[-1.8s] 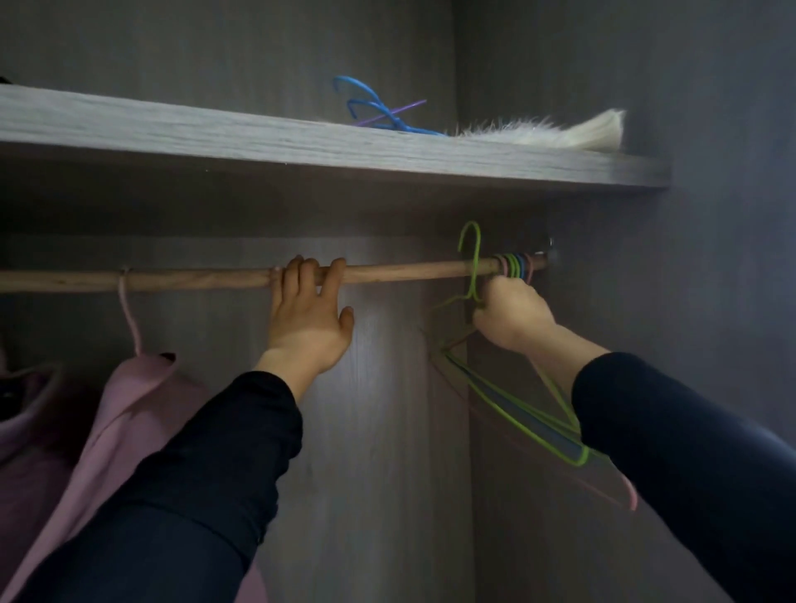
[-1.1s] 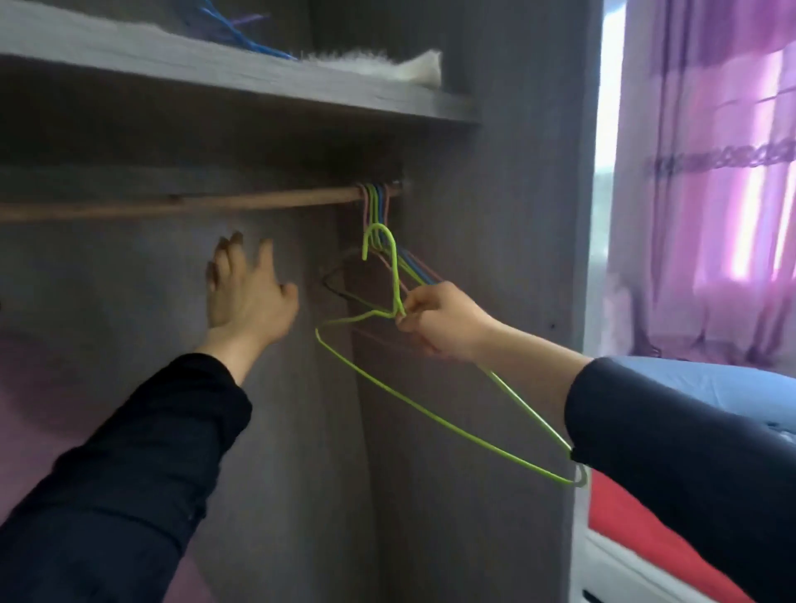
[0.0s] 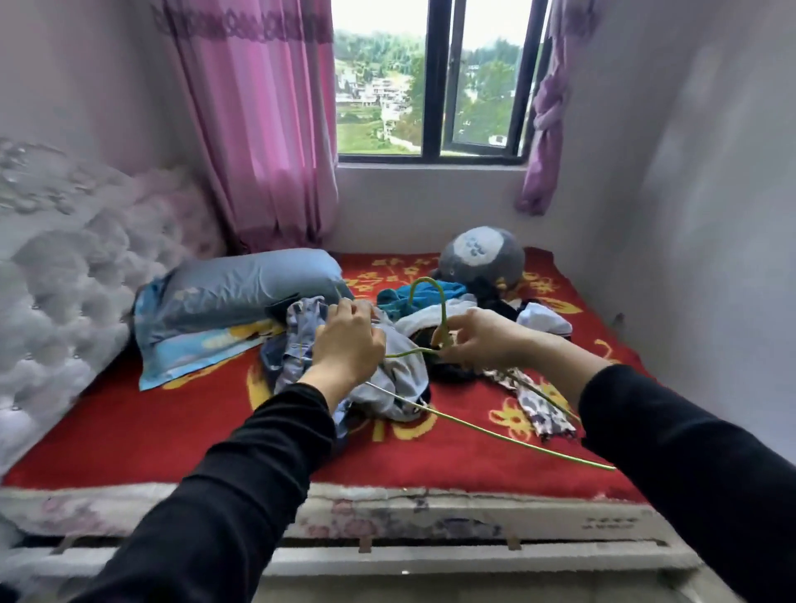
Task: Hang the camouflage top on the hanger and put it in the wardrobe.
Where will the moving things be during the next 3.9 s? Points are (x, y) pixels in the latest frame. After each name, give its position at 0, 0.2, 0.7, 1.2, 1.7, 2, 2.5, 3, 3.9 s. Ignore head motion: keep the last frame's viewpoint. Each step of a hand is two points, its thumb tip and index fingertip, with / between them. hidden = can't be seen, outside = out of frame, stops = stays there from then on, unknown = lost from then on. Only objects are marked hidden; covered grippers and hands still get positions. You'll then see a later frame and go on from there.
lime green wire hanger: (466, 388) (504, 347) (552, 326) (536, 331) (528, 339) (549, 356) (558, 255) (571, 169) (539, 160)
camouflage top: (529, 395) (529, 395) (529, 395) (507, 323) (504, 370) (505, 364) (521, 239) (533, 176) (531, 167)
left hand: (375, 327)/(367, 316) (425, 312)/(420, 306) (482, 332)/(477, 331) (482, 339)/(479, 327) (509, 366)/(522, 364) (503, 360)/(514, 355) (513, 222)/(512, 229) (525, 92)/(529, 103) (509, 93)/(518, 93)
right hand: (439, 353)/(438, 349) (487, 320)/(485, 321) (548, 322)/(535, 321) (538, 337)/(531, 335) (513, 339)/(521, 348) (528, 366)/(526, 366) (542, 251)/(551, 244) (553, 133)/(552, 139) (519, 135)/(519, 137)

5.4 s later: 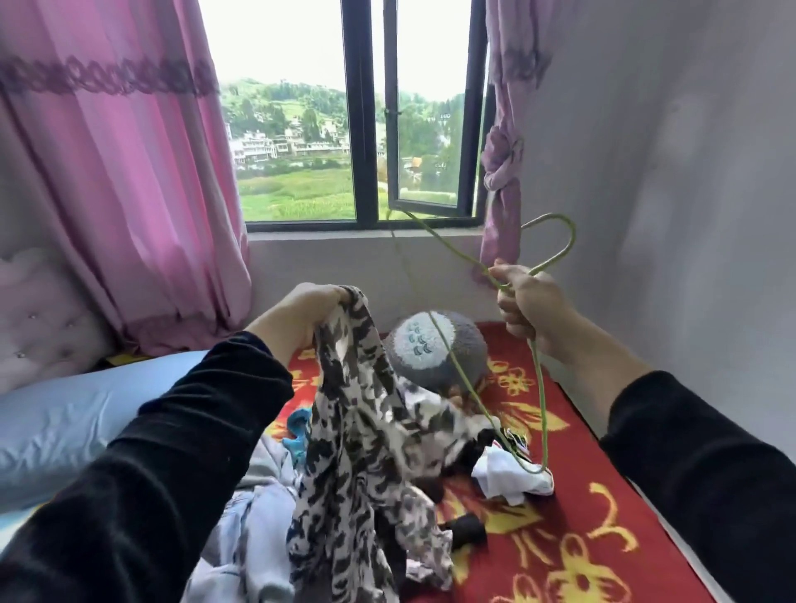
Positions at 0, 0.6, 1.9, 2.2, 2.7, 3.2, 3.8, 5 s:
lime green wire hanger: (483, 323) (482, 389) (413, 345) (331, 314) (345, 320) (351, 288) (335, 278) (223, 350)
camouflage top: (367, 448) (357, 466) (371, 463) (347, 454) (370, 446) (402, 430) (348, 446) outside
left hand: (354, 299)/(352, 314) (348, 294)/(341, 304) (364, 279)/(350, 298) (293, 268)/(298, 290) (317, 273)/(318, 306) (321, 268)/(323, 268) (251, 274)/(253, 275) (9, 410)/outside
right hand: (495, 264)/(492, 280) (465, 343)/(461, 357) (424, 460)/(446, 452) (469, 396)/(471, 384) (437, 294)/(434, 294) (431, 271)/(442, 292) (477, 284)/(493, 287) (424, 262)/(409, 270)

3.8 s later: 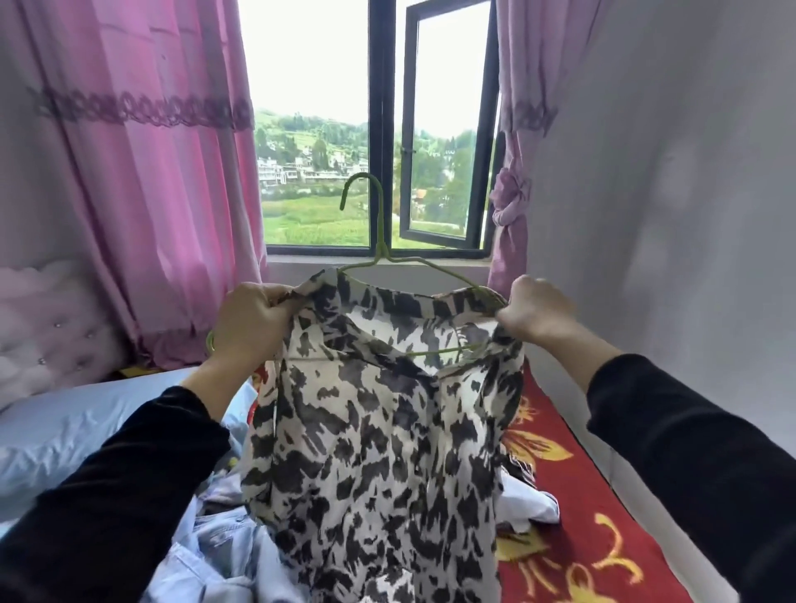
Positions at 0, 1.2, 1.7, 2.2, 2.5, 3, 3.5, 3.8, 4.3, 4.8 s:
lime green wire hanger: (379, 298) (337, 348) (332, 421) (416, 384) (374, 372) (266, 466) hidden hidden hidden hidden
camouflage top: (386, 448) (386, 595) outside outside outside outside hidden hidden hidden hidden
left hand: (311, 291)/(310, 293) (190, 379)/(170, 355) (159, 449)/(137, 422) (100, 424)/(95, 392) (92, 411)/(70, 347) outside unknown
right hand: (500, 310)/(514, 313) (484, 286)/(468, 292) (424, 308)/(387, 280) (403, 280)/(421, 321) (359, 253)/(367, 286) (249, 335)/(270, 365) unknown

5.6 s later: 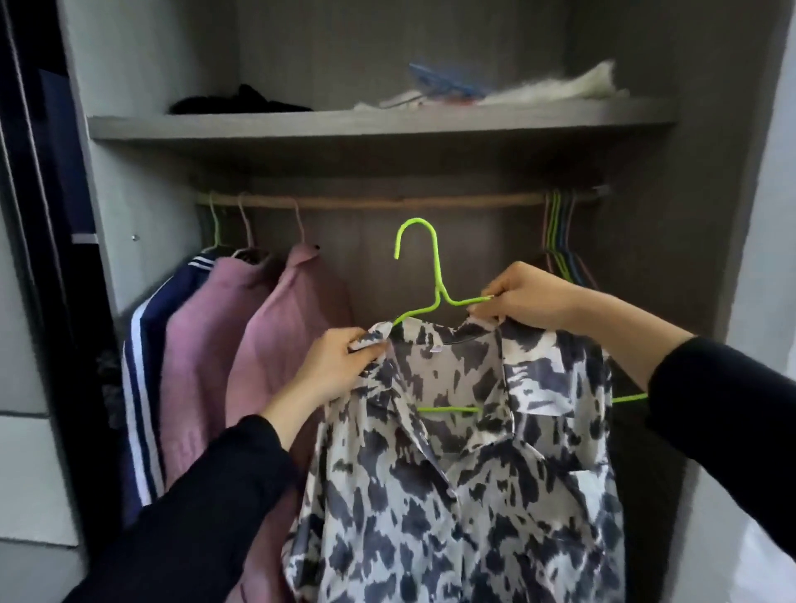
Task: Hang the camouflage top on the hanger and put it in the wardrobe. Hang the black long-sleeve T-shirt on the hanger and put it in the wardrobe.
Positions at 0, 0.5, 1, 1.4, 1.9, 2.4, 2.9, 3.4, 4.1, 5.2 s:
lime green wire hanger: (442, 348) (398, 245) (362, 277) (344, 278) (342, 243) (342, 243) (342, 243) (342, 243) hidden hidden
camouflage top: (460, 479) (444, 350) (380, 346) (353, 343) (349, 331) (349, 331) (349, 331) (349, 331) hidden hidden
pink wire hanger: hidden (538, 279) (538, 279) (538, 279) (538, 279) (537, 293) (496, 278) (511, 341) hidden hidden
left hand: (387, 343)/(373, 358) (327, 225)/(316, 202) (314, 210)/(318, 188) (323, 211)/(318, 190) (415, 211)/(412, 187) (427, 222)/(418, 188) (433, 222)/(420, 188) (459, 265)/(450, 244) unknown
right hand: (471, 310)/(498, 324) (414, 214)/(423, 207) (361, 251)/(365, 255) (336, 248)/(346, 271) (466, 249)/(472, 241) (547, 260)/(546, 255) (501, 245)/(504, 245) (527, 292)/(521, 295) unknown

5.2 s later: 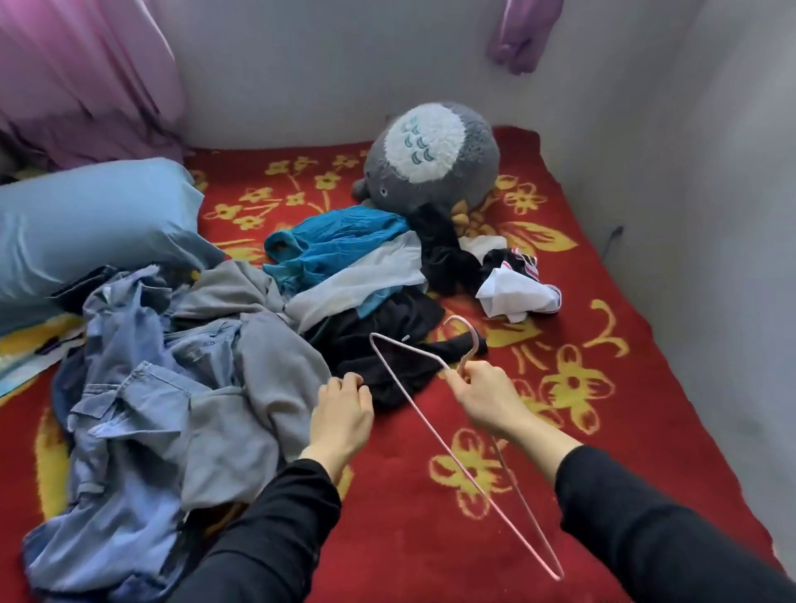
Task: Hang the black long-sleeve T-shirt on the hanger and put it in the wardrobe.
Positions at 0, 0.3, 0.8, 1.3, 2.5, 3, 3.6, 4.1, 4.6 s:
pink wire hanger: (466, 429) (467, 338) (470, 344) (475, 346) (666, 97) (715, 326) (601, 296) (639, 71) (740, 155)
black and teal long-sleeve T-shirt: (379, 342) (379, 342) (376, 344) (408, 280) (512, 217) (507, 351) (484, 356) (559, 303) (545, 272)
left hand: (362, 383)/(359, 380) (383, 330)/(376, 322) (391, 381)/(392, 380) (420, 223)/(429, 235) (413, 246)/(399, 213) (578, 134)/(599, 141) (597, 92)/(599, 84) (503, 261)/(517, 215) (558, 112)/(532, 190)
right hand: (447, 367)/(463, 396) (457, 309)/(465, 323) (467, 328)/(470, 339) (436, 325)/(433, 291) outside (660, 231)/(712, 196) (568, 173)/(620, 181) outside (792, 5)/outside

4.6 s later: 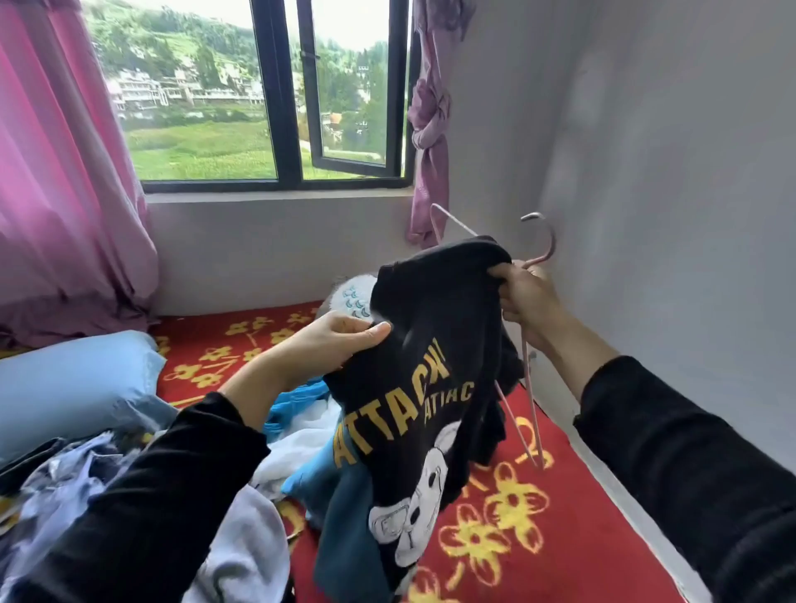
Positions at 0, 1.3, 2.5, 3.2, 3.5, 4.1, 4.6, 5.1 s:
pink wire hanger: (504, 329) (458, 390) (419, 297) (464, 355) (440, 345) (465, 365) (382, 278) (336, 241)
black and teal long-sleeve T-shirt: (410, 404) (392, 436) (355, 392) (341, 395) (305, 390) (267, 409) (284, 435) (293, 439)
left hand: (392, 328)/(391, 361) (395, 256)/(392, 263) (271, 228)/(255, 250) (315, 163)/(318, 187) (252, 120)/(251, 162) (193, 154)/(202, 185) (266, 258)/(265, 277) (272, 270)/(272, 284)
right hand: (493, 272)/(510, 275) (434, 331)/(437, 328) (428, 253)/(430, 261) (466, 307)/(455, 312) (436, 286)/(434, 291) (475, 345)/(475, 352) (435, 231)/(423, 257) (385, 259)/(394, 272)

